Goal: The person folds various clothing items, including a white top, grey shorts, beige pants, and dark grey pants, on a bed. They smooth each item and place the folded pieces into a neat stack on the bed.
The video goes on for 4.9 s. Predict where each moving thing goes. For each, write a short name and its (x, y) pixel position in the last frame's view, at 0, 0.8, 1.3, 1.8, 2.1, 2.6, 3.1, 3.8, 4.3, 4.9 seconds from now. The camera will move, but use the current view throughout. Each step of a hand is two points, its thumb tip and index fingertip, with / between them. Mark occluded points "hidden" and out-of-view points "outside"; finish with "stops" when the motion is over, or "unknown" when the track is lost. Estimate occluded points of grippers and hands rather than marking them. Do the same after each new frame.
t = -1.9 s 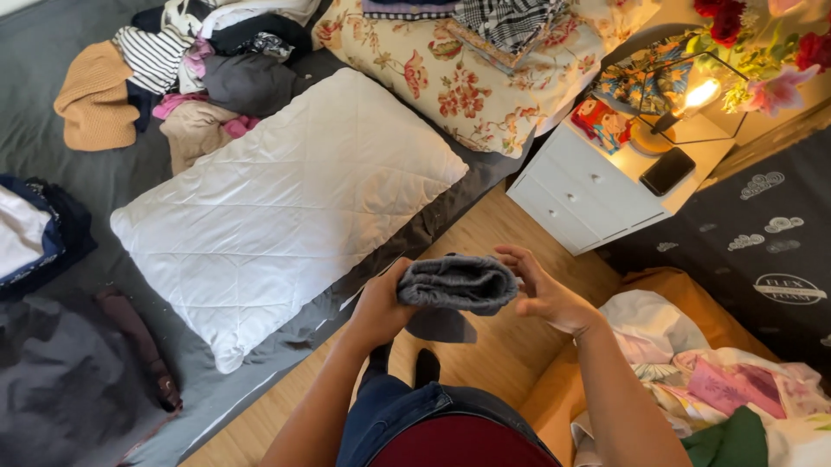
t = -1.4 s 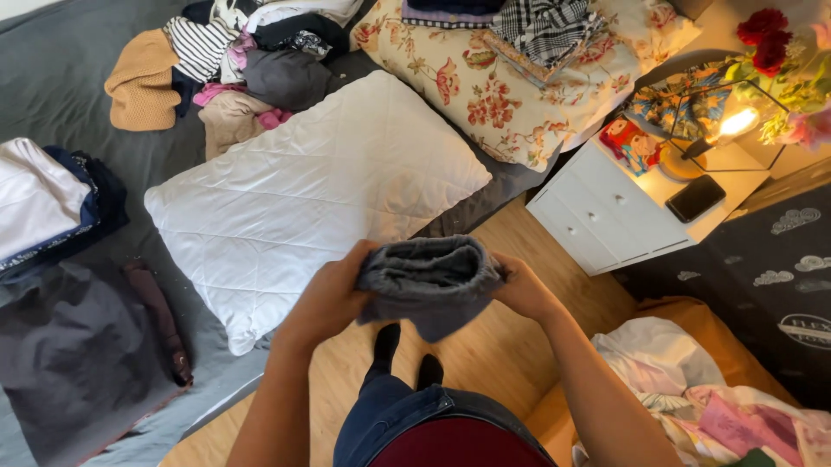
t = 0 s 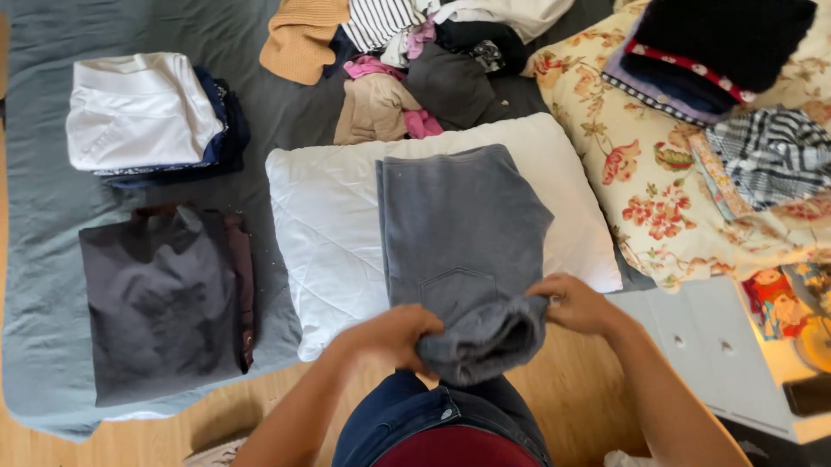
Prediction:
grey-blue shorts: (465, 259) (452, 215) (463, 204) (463, 205) (458, 208) (464, 208) (415, 226) (128, 116) (124, 112) (133, 122)
left hand: (433, 380)/(439, 346) (399, 252)/(394, 254) (444, 259)/(444, 252) (455, 264)/(455, 265) (441, 312)/(434, 319) (416, 228)/(380, 233) (358, 230)/(345, 207) (42, 145)/(34, 119) (45, 138)/(43, 132) (171, 98)/(141, 73)
right hand: (545, 316)/(518, 302) (518, 217)/(519, 215) (517, 229)/(519, 209) (525, 240)/(524, 221) (524, 235)/(525, 216) (518, 208)/(533, 191) (469, 216)/(459, 189) (184, 122)/(191, 73) (186, 120)/(184, 77) (187, 163)/(183, 107)

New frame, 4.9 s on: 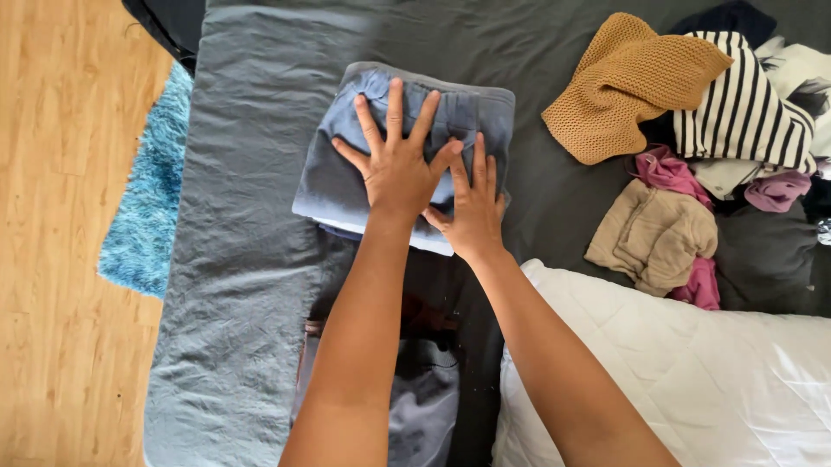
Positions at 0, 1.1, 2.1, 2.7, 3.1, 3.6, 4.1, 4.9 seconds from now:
beige pants: (653, 236) (650, 226) outside (644, 441) (635, 413) (628, 447) outside outside
left hand: (460, 145)/(435, 93) (616, 378)/(643, 337) (710, 423)/(711, 385) (575, 436)/(563, 393) (572, 456)/(550, 421) outside (634, 427)/(615, 392) outside
right hand: (422, 212)/(452, 145) (639, 264)/(648, 249) outside outside outside/(602, 438) outside (646, 416)/(673, 371) (630, 392)/(666, 361)

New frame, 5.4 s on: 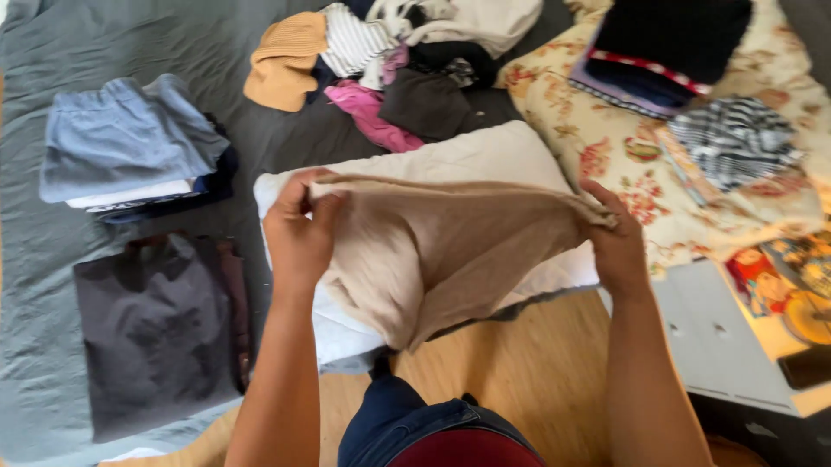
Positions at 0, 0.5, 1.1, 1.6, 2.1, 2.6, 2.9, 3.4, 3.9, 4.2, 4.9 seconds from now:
beige pants: (441, 246) (701, 335) (602, 385) (631, 439) (588, 421) (615, 432) (594, 398) (611, 409) (556, 411) (495, 324) (410, 270)
left hand: (340, 198)/(331, 176) (570, 271)/(563, 259) (511, 266)/(532, 230) (536, 281)/(553, 279) (539, 355)/(550, 353) (597, 400)/(597, 380) (557, 392)/(569, 372) (527, 381)/(544, 358) (497, 411)/(504, 360) (411, 294)/(400, 264) (403, 370)/(407, 349)
right hand: (580, 223)/(583, 186) outside outside/(670, 434) outside (630, 411)/(555, 381) (649, 413)/(600, 373) (640, 371)/(626, 339) (654, 349)/(671, 344) (610, 338)/(607, 310) (531, 249)/(536, 213) (474, 328)/(468, 319)

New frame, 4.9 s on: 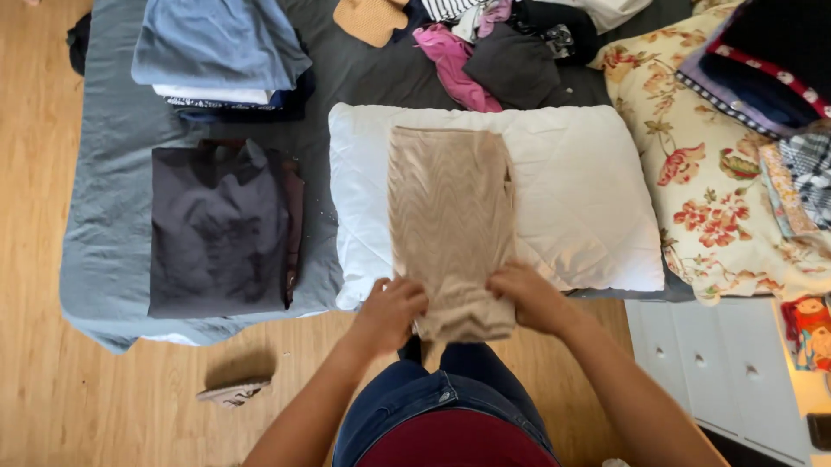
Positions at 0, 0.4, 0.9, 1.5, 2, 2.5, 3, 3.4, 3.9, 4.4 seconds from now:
grey-blue shorts: (217, 42) (217, 42) (217, 42) (217, 42) (217, 42) (217, 42) (217, 42) (227, 31) outside (381, 66)
beige pants: (451, 231) (458, 205) (442, 168) (443, 167) (445, 177) (442, 164) stops
left hand: (415, 324)/(425, 305) (431, 267)/(419, 248) (402, 165)/(391, 164) (392, 193)/(372, 165) (409, 191)/(383, 166) (329, 142)/(300, 130) (190, 87)/(200, 94) (170, 63)/(182, 86) outside (328, 92)/(313, 78)
right hand: (494, 307)/(491, 296) (503, 273)/(498, 257) (486, 186)/(482, 183) (486, 183)/(497, 162) (501, 192)/(510, 200) (493, 135)/(498, 141) (312, 65)/(329, 89) (294, 65)/(312, 89) (374, 26)/(370, 13) (436, 121)/(450, 105)

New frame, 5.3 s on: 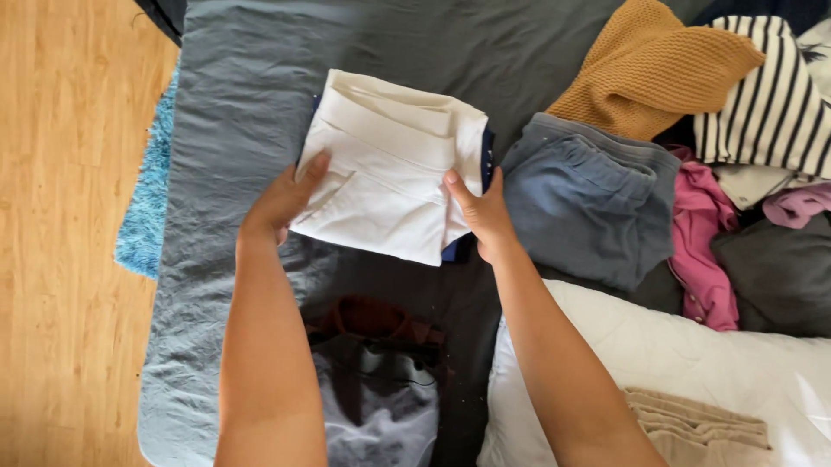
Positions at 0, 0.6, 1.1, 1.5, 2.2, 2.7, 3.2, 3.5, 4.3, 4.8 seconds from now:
grey-blue shorts: (587, 201) (587, 201) (587, 201) hidden hidden hidden hidden (294, 230) (336, 242) (336, 242)
stack of folded white and navy clothes: (393, 169) (383, 170) (515, 144) (603, 188) (598, 187) (556, 170) (372, 164) (375, 158) (363, 165) (363, 165)
left hand: (323, 153)/(310, 157) (286, 158)/(322, 177) (403, 140)/(425, 154) (533, 170)/(499, 144) (530, 171)/(472, 139) (466, 155)/(479, 177) (289, 139)/(278, 137) (299, 136)/(268, 121) (389, 123)/(371, 80) (378, 129)/(359, 87)
right hand: (447, 176)/(501, 172) (467, 171)/(462, 173) (592, 205)/(599, 177) (655, 224)/(668, 204) (667, 213)/(695, 217) (639, 193)/(607, 183) (438, 185)/(443, 182) (454, 190)/(481, 179) (390, 150)/(406, 106) (452, 230)/(482, 176)

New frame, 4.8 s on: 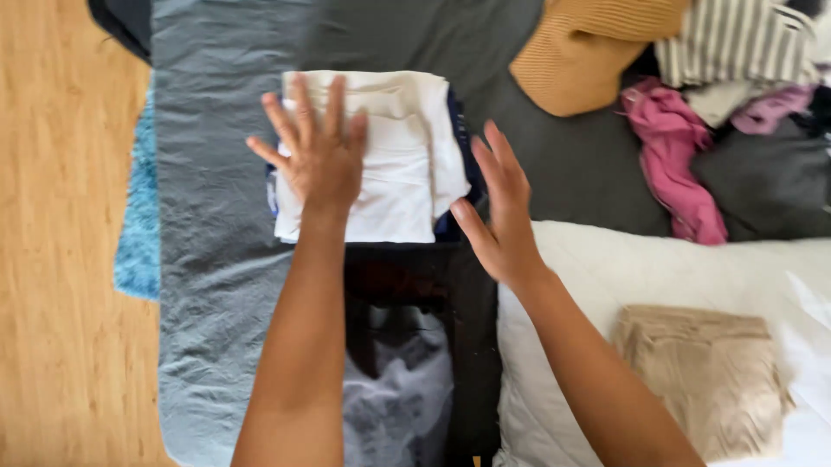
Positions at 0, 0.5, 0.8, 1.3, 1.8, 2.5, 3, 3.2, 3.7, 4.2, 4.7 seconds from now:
beige pants: (701, 383) (661, 389) (659, 387) (480, 293) (319, 145) stops
dark grey pants: (763, 185) (763, 185) (763, 185) (763, 185) (763, 185) (763, 185) (763, 185) (763, 185) (763, 185) (701, 166) (658, 431)
left hand: (368, 122)/(346, 83) (624, 388)/(592, 357) (643, 394)/(608, 345) (436, 284)/(411, 241) (258, 128)/(228, 104) (322, 131)/(300, 89) (348, 142)/(320, 95) (343, 141)/(313, 92) (568, 300)/(563, 257) (555, 279)/(546, 242) (603, 382)/(598, 345)
right hand: (453, 208)/(475, 151) (729, 388)/(752, 369) (743, 405)/(706, 368) (550, 312)/(554, 259) (386, 161)/(402, 128) (331, 169)/(324, 114) (347, 198)/(344, 118) (408, 216)/(416, 165) (653, 215)/(671, 196) (690, 198)/(683, 205) outside/(567, 463)

